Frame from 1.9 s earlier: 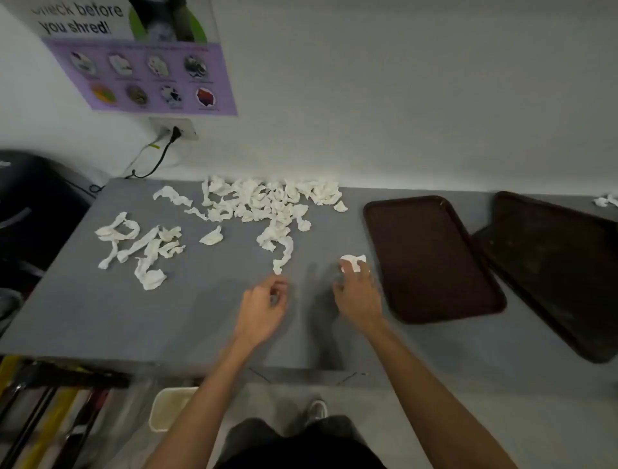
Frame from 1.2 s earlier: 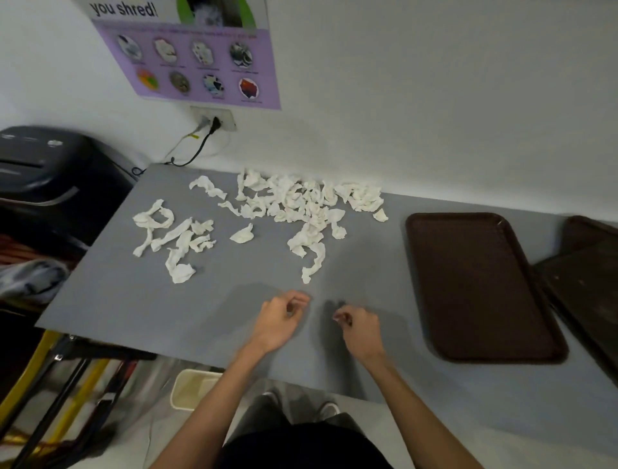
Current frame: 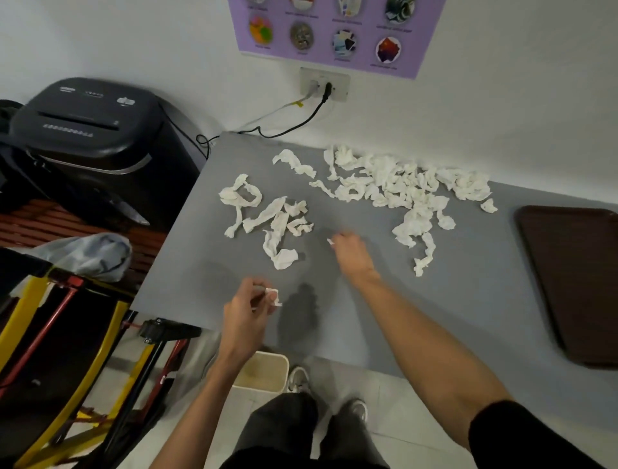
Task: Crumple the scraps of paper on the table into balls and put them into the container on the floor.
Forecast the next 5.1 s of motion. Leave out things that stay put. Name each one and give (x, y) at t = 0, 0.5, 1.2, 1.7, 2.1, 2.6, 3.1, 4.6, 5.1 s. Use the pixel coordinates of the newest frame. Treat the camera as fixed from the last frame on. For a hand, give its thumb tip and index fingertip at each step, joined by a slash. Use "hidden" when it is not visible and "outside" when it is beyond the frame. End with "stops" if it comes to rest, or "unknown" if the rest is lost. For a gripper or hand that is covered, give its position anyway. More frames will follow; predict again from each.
small white paper scrap: (273, 297) (238, 366) (204, 423) (232, 384) hidden hidden hidden hidden hidden
leaf-shaped white paper scrap: (331, 242) (316, 330) (256, 418) (263, 382) hidden hidden hidden hidden hidden
broad white paper scrap: (284, 258) (284, 258) (284, 258) (284, 258) (284, 258) (284, 258) (284, 258) (262, 273) (224, 270)
left hand: (274, 293)/(273, 292) (240, 369)/(237, 361) (204, 427)/(205, 422) (232, 384)/(236, 383) (248, 379)/(251, 370) (225, 392)/(228, 375) (170, 425)/(173, 403) (199, 289)/(209, 278) (211, 265)/(230, 263)
right hand: (338, 242)/(338, 244) (315, 331)/(316, 335) (256, 424)/(253, 418) (262, 387)/(257, 380) (265, 377)/(264, 366) (248, 392)/(254, 378) (220, 425)/(228, 403) (271, 299)/(266, 290) (227, 267)/(224, 259)

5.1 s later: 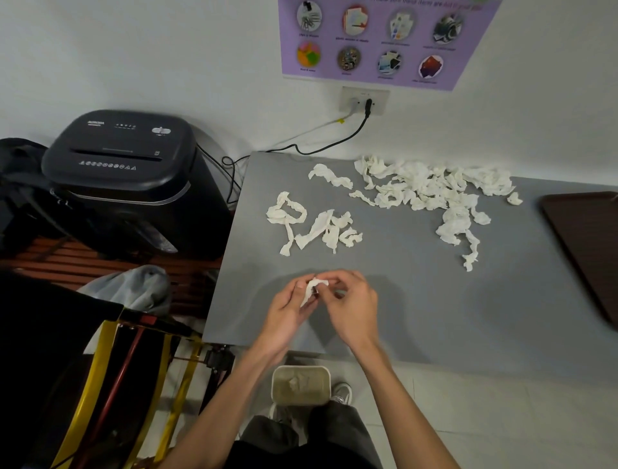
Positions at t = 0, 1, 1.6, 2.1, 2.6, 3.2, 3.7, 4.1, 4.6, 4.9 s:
broad white paper scrap: (312, 289) (237, 304) (272, 361) (287, 461) (293, 420) hidden hidden hidden hidden hidden
tapered white paper strip: (315, 228) (307, 241) (328, 358) (329, 445) (324, 413) hidden hidden hidden hidden hidden
left hand: (303, 286)/(317, 281) (240, 305)/(253, 305) (269, 365)/(272, 361) (290, 468)/(291, 455) (292, 422)/(289, 420) (299, 399)/(296, 395) (286, 419)/(285, 402) (274, 443)/(270, 423) (253, 369)/(255, 355) (244, 312)/(249, 303)
right hand: (321, 286)/(318, 279) (312, 264)/(308, 259) (335, 367)/(328, 360) (329, 454)/(327, 438) (323, 415)/(316, 414) (313, 392)/(311, 386) (316, 412)/(316, 397) (329, 428)/(328, 406) (322, 352)/(321, 334) (296, 286)/(293, 271)

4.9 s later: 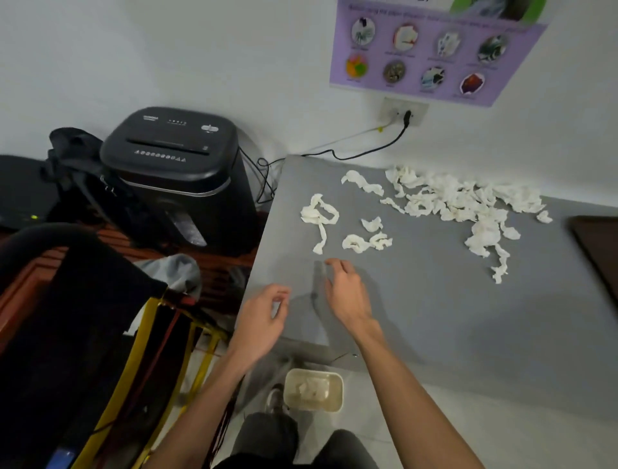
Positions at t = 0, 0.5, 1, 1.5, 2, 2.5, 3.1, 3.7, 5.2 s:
thin white paper strip: (322, 239) (309, 243) (319, 264) (313, 255) (281, 257) (269, 277) (288, 359) (300, 441) hidden
looped white paper strip: (320, 211) (320, 211) (320, 211) (320, 211) (310, 210) (307, 232) (337, 305) (347, 426) hidden
left hand: (284, 299)/(289, 291) (280, 281)/(288, 272) (315, 266)/(320, 271) (308, 259)/(315, 241) (282, 256)/(281, 246) (268, 277)/(268, 269) (292, 365)/(294, 359) (300, 452)/(301, 446) (306, 415)/(306, 399)
right hand: (331, 281)/(328, 267) (323, 271)/(317, 263) (339, 259)/(340, 254) (318, 258)/(320, 246) (314, 216)/(312, 202) (319, 248)/(316, 247) (345, 328)/(344, 322) (350, 439)/(349, 432) (334, 420)/(337, 404)

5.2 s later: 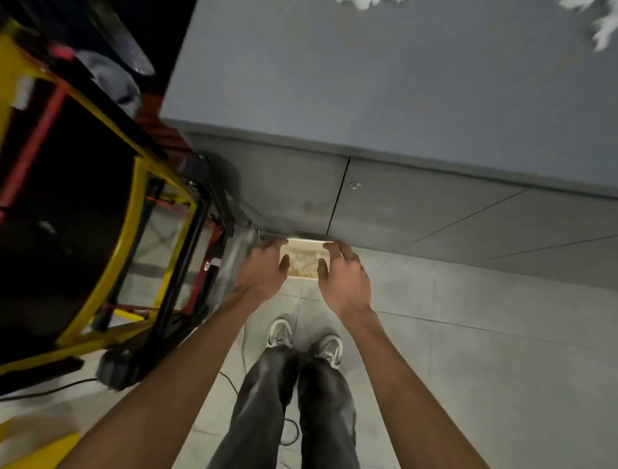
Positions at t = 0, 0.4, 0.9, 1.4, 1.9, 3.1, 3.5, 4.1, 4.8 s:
curved white paper scrap: (359, 3) (359, 3) (359, 3) outside (356, 46) (300, 145) (267, 262) (294, 271) hidden
crinkled white paper scrap: outside outside outside outside outside (376, 146) (351, 269) (328, 271) hidden
left hand: (288, 256)/(289, 241) (268, 236)/(268, 212) (267, 95)/(273, 78) outside (364, 4)/(375, 3) (292, 125)/(300, 110) (267, 260)/(267, 246) (298, 268)/(291, 271) (294, 269)/(294, 253)
right hand: (324, 262)/(328, 247) (355, 240)/(362, 212) (410, 89)/(409, 68) outside outside (380, 158)/(373, 146) (346, 272)/(341, 262) (328, 272)/(322, 269) (316, 268)/(312, 258)

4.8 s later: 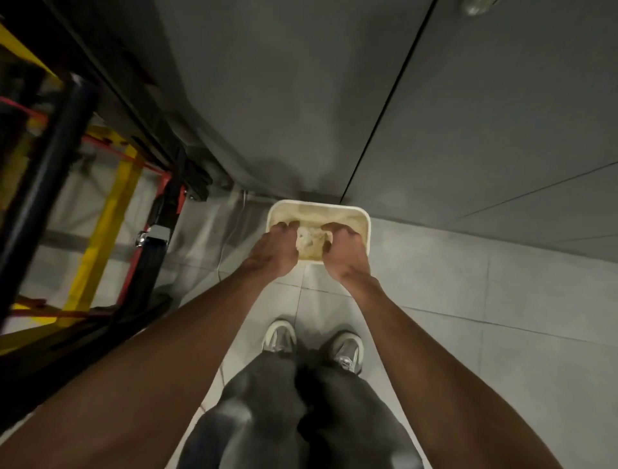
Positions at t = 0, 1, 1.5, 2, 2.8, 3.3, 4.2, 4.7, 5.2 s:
small white paper scrap: outside outside outside outside outside outside hidden (282, 243) (308, 240)
wavy white paper strip: outside outside outside outside outside outside outside (353, 252) (325, 231)

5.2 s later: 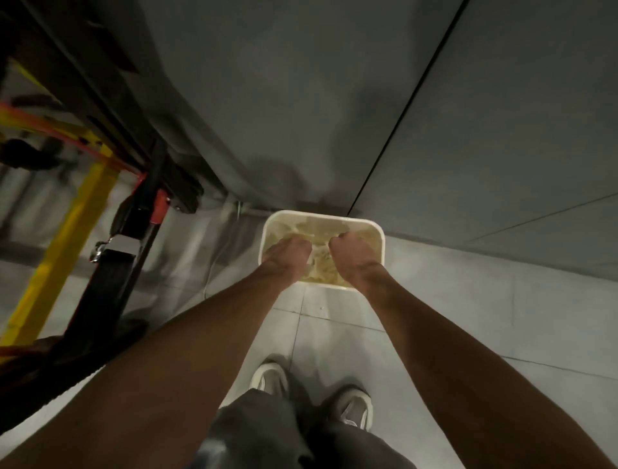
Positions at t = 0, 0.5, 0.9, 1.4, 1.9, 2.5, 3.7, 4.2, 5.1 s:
left hand: (308, 264)/(304, 253) (295, 246)/(304, 219) unknown
right hand: (343, 251)/(338, 247) (375, 251)/(365, 227) unknown

